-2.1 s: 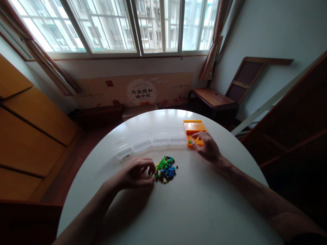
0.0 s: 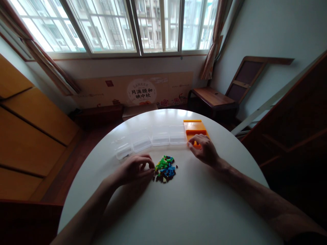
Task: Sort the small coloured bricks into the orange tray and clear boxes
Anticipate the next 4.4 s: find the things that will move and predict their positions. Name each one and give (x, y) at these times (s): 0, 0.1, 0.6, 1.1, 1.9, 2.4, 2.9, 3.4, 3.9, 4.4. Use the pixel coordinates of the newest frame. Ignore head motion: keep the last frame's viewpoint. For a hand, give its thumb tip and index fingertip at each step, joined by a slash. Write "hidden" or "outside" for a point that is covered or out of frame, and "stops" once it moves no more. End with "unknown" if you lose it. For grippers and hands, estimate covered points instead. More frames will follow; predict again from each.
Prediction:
small green brick: hidden hidden hidden hidden hidden hidden (172, 166) (173, 166) (195, 141) hidden
left hand: (154, 170)/(154, 171) (158, 166)/(157, 168) (171, 168)/(170, 168) (158, 165)/(157, 167) (157, 169)/(157, 167) (158, 164)/(157, 165) (170, 168)/(168, 168) (171, 171)/(173, 168) (156, 161)/(155, 158) (161, 170)/(161, 165)
right hand: (189, 144)/(191, 146) (186, 149)/(186, 151) (174, 168)/(173, 168) (190, 142)/(191, 144) (181, 159)/(180, 160) (182, 158)/(180, 160) (174, 171)/(175, 167) (175, 168)/(176, 168) (196, 140)/(198, 144) (187, 150)/(188, 153)

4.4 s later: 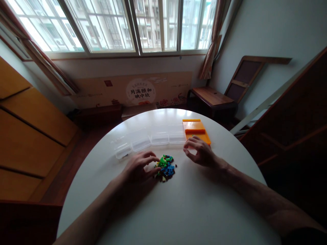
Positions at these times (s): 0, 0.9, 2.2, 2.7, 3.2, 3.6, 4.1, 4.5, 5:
small green brick: hidden hidden (168, 163) (171, 165) (171, 165) (183, 147) (196, 135) stops
left hand: (159, 169)/(160, 163) (160, 166)/(160, 166) (165, 165)/(166, 164) (170, 169)/(170, 167) (170, 169)/(170, 167) (162, 164)/(162, 163) (157, 162)/(157, 162) stops
right hand: (185, 149)/(186, 151) (176, 170)/(170, 165) (174, 170)/(170, 166) (172, 171)/(172, 166) (173, 169)/(172, 167) (184, 148)/(183, 148) (196, 135)/(197, 138) stops

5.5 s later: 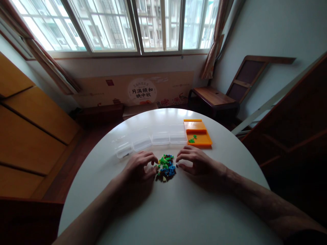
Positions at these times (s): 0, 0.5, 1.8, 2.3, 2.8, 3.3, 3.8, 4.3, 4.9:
small green brick: hidden hidden hidden hidden hidden hidden (173, 164) (195, 137) hidden
left hand: (156, 168)/(157, 166) (155, 169)/(156, 168) (154, 164)/(156, 165) (157, 169)/(157, 168) (157, 166)/(157, 169) (167, 166)/(166, 166) (171, 165)/(170, 166) (155, 164)/(156, 161) (157, 162)/(157, 163)
right hand: (179, 166)/(177, 166) (179, 166)/(178, 169) (178, 164)/(177, 166) (178, 165)/(177, 167) (179, 166)/(177, 168) (176, 170)/(175, 166) (175, 165)/(174, 165) (196, 137)/(197, 138) (191, 140)/(190, 142)

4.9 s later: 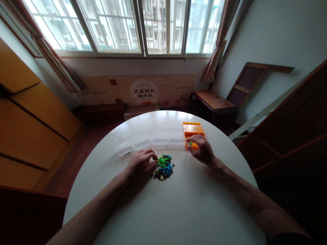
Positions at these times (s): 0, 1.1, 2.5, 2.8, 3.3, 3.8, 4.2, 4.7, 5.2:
small green brick: hidden (169, 165) (175, 155) (175, 154) (190, 143) hidden hidden hidden hidden
left hand: (156, 161)/(156, 162) (167, 166)/(166, 166) (154, 162)/(156, 159) (157, 161)/(158, 160) (155, 158)/(155, 160) (154, 157)/(154, 159) (155, 158)/(155, 159) (157, 159)/(157, 158) (154, 158)/(156, 158)
right hand: (188, 143)/(187, 144) (171, 167)/(170, 165) (177, 156)/(177, 157) (178, 154)/(177, 155) (188, 143)/(188, 144) (185, 146)/(185, 148) (185, 148)/(186, 149) (181, 156)/(181, 156) (176, 164)/(175, 165)

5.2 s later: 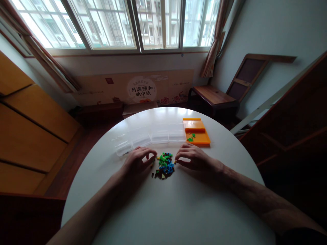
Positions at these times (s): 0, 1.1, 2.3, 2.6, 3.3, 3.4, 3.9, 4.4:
small green brick: hidden (168, 158) (192, 138) hidden hidden hidden hidden hidden
left hand: (153, 157)/(156, 156) (159, 160)/(161, 160) (151, 162)/(150, 162) (153, 161)/(152, 162) (156, 159)/(155, 161) (156, 158)/(155, 160) (156, 158)/(154, 160) (164, 161)/(164, 162)
right hand: (177, 162)/(176, 163) (171, 162)/(169, 161) (189, 137)/(189, 137) (183, 142)/(184, 143) (178, 152)/(177, 154) (178, 153)/(176, 154) (178, 153)/(176, 154) (171, 163)/(171, 160)

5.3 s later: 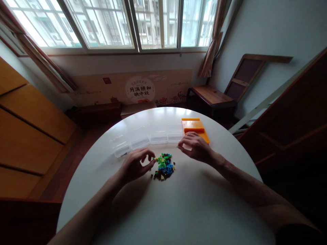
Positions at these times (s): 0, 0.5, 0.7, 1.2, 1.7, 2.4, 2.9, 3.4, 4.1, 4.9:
small green brick: (178, 146) (189, 135) hidden hidden hidden hidden hidden hidden hidden hidden
small green brick: hidden hidden hidden (162, 159) (167, 162) (192, 136) hidden hidden hidden hidden
left hand: (155, 160)/(153, 160) (152, 161)/(152, 159) (151, 159)/(152, 160) (160, 161)/(160, 162) (165, 164)/(166, 164) (150, 159)/(150, 157) (153, 156)/(153, 158) (167, 162)/(165, 164) (167, 163)/(168, 163) (163, 165)/(164, 163)
right hand: (179, 147)/(180, 149) (191, 137)/(192, 137) (189, 137)/(191, 138) (169, 166)/(171, 162) (169, 164)/(168, 164) (193, 136)/(194, 137) (183, 142)/(185, 144) (169, 166)/(170, 162) (170, 164)/(169, 163) (183, 142)/(183, 144)

